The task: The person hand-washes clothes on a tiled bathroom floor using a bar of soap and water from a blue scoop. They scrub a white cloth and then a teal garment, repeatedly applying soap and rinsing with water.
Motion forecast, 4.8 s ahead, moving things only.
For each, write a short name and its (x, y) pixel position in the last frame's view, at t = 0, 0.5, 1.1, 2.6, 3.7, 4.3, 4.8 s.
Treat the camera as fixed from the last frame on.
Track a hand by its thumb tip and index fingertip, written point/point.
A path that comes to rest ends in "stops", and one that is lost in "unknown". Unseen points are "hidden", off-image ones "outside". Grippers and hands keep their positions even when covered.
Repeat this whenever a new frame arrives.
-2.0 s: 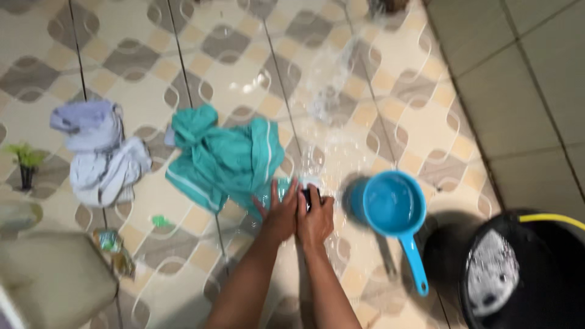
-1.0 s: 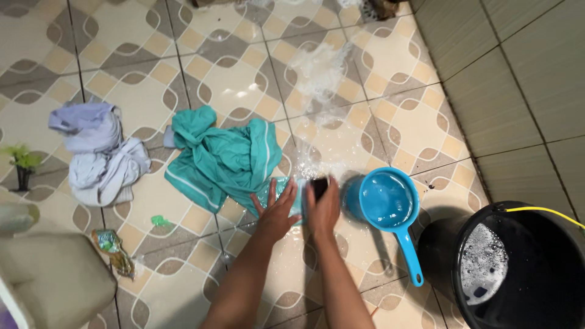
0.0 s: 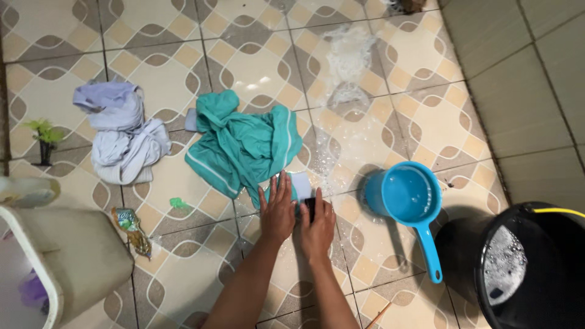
black scrub brush: (311, 208) (307, 201) (324, 193) (324, 200) (295, 170) (303, 189) (309, 173)
left hand: (295, 201)/(286, 176) (292, 193)/(288, 171) (295, 198)/(289, 173) (298, 217)/(289, 188) (293, 214)/(286, 182) (301, 221)/(289, 183) (298, 200)/(292, 173)
right hand: (302, 205)/(319, 189) (295, 198)/(302, 188) (315, 186)/(324, 176) (320, 205)/(323, 191) (282, 175)/(287, 159) (294, 197)/(298, 181) (299, 175)/(304, 163)

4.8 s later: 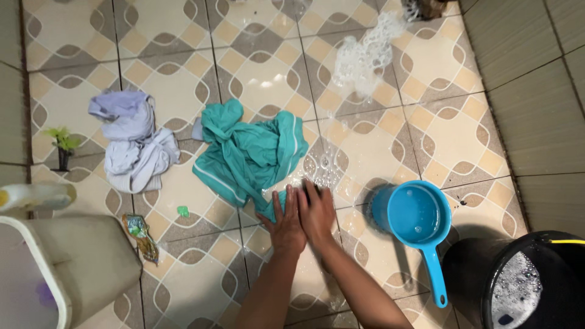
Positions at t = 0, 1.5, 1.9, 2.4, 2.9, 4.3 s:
black scrub brush: (312, 190) (315, 175) (354, 231) (359, 241) (365, 252) hidden
left hand: (301, 216)/(295, 190) (306, 216)/(301, 193) (321, 219)/(310, 204) (318, 238)/(306, 233) (309, 233)/(302, 228) (305, 238)/(297, 237)
right hand: (301, 193)/(307, 181) (305, 179)/(312, 167) (338, 232)/(342, 214) (320, 215)/(312, 207) (317, 222)/(318, 221) (304, 237)/(303, 216)

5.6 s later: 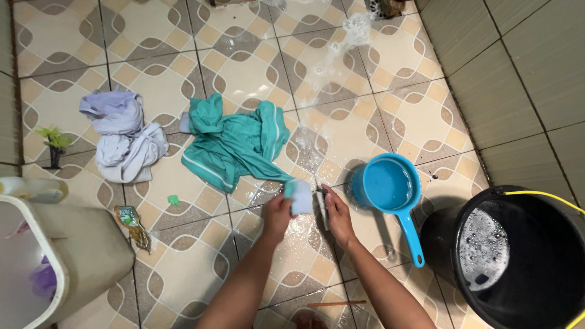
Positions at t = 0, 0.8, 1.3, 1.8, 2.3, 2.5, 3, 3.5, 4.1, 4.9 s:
teal garment with white cuffs: (236, 144) (238, 139) (238, 142) (236, 146) (239, 143) (239, 146) (243, 155) (243, 154) (235, 148) (239, 144)
black scrub brush: (322, 206) (292, 205) (290, 193) (290, 192) (327, 224) (345, 236) (345, 236) (345, 236) (338, 221) (316, 175)
left hand: (293, 202)/(294, 202) (288, 221)/(283, 194) (290, 218)/(284, 195) (290, 226)/(283, 200) (295, 220)/(287, 197) (285, 211)/(287, 199) (309, 223)/(306, 210) (307, 216)/(313, 210) (281, 209)/(268, 192) (299, 212)/(293, 187)
right hand: (327, 195)/(321, 187) (286, 207)/(291, 189) (282, 195)/(288, 181) (281, 191)/(289, 177) (318, 218)/(324, 201) (295, 225)/(302, 213) (328, 226)/(331, 206) (340, 204)/(339, 195) (334, 231)/(347, 208) (309, 176)/(309, 169)

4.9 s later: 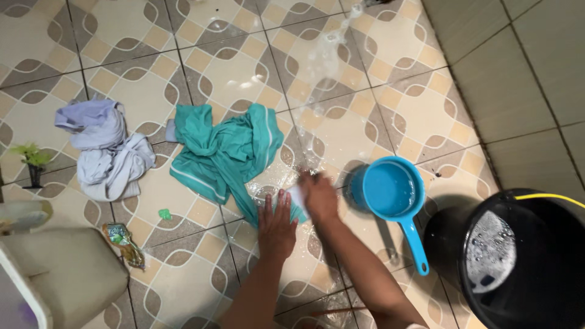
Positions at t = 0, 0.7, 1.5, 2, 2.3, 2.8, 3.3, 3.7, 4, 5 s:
teal garment with white cuffs: (227, 154) (224, 155) (225, 155) (225, 147) (227, 148) (225, 157) (224, 166) (224, 160) (225, 162) (221, 155)
black scrub brush: (311, 181) (322, 165) (293, 189) (324, 162) (323, 169) (291, 190) (323, 177) (327, 179) (325, 182) (332, 190)
left hand: (295, 221)/(287, 195) (294, 226)/(282, 201) (296, 220)/(284, 194) (297, 218)/(285, 192) (297, 219)/(285, 193) (299, 223)/(286, 196) (299, 230)/(287, 204) (297, 229)/(285, 202) (297, 227)/(285, 199) (282, 195)/(278, 190)
right hand: (303, 184)/(302, 175) (311, 179)/(316, 174) (284, 196)/(285, 182) (311, 174)/(321, 163) (311, 174)/(317, 167) (294, 188)/(299, 179) (311, 186)/(320, 175) (313, 189)/(321, 183) (315, 185)/(323, 176) (336, 176)/(334, 170)

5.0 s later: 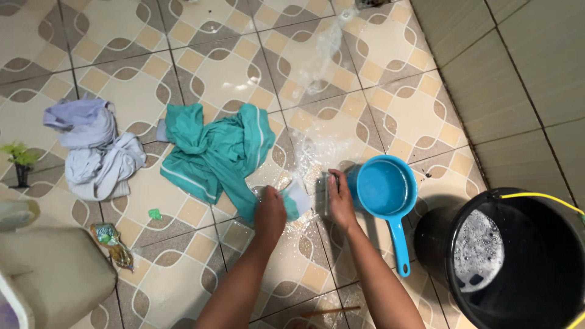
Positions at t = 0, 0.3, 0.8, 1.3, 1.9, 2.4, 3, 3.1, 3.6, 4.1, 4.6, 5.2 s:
teal garment with white cuffs: (218, 154) (219, 153) (223, 156) (225, 165) (222, 158) (225, 156) (222, 157) (222, 156) (229, 170) (227, 157) stops
black scrub brush: (327, 190) (290, 190) (313, 169) (289, 197) (322, 177) (319, 203) (319, 203) (314, 193) (294, 200) (317, 177) (286, 202) (317, 176)
left hand: (278, 194)/(274, 189) (289, 220)/(275, 200) (289, 231)/(273, 202) (292, 240)/(274, 208) (289, 240)/(271, 203) (290, 242)/(273, 207) (295, 237)/(287, 209) (289, 236)/(283, 212) (290, 247)/(286, 223) (283, 246)/(283, 226) (284, 248)/(285, 221) (285, 257)/(284, 223)
right hand: (332, 176)/(330, 170) (287, 199)/(291, 189) (309, 174)/(316, 164) (283, 197)/(284, 191) (308, 181)/(316, 163) (383, 176)/(371, 182) (314, 193)/(308, 193) (307, 197)/(303, 180) (288, 204)/(287, 200) (308, 186)/(313, 181) (287, 194)/(296, 193) (309, 183)/(313, 169)

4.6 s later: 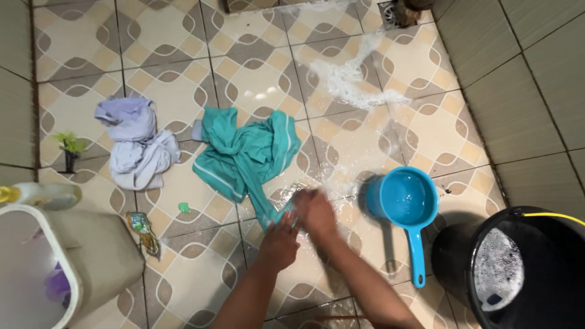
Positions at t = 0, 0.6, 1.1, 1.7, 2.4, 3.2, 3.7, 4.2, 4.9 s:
teal garment with white cuffs: (247, 157) (248, 154) (245, 150) (249, 152) (247, 155) (249, 164) (241, 157) (242, 163) (250, 175)
black scrub brush: (303, 198) (332, 177) (299, 199) (323, 183) (307, 191) (345, 179) stops
left hand: (297, 244)/(300, 218) (297, 253)/(298, 220) (294, 253)/(294, 217) (288, 246)/(292, 223) (304, 244)/(302, 212) (246, 234)/(253, 221) (261, 214)/(258, 193) (236, 256)/(238, 255) (270, 230)/(274, 214)
right hand: (303, 191)/(312, 192) (325, 182)/(330, 169) (297, 199)/(300, 189) (314, 185)/(318, 171) (297, 197)/(298, 183) (239, 127)/(239, 128) (232, 125)/(237, 121) (259, 103)/(245, 106) (334, 204)/(344, 206)

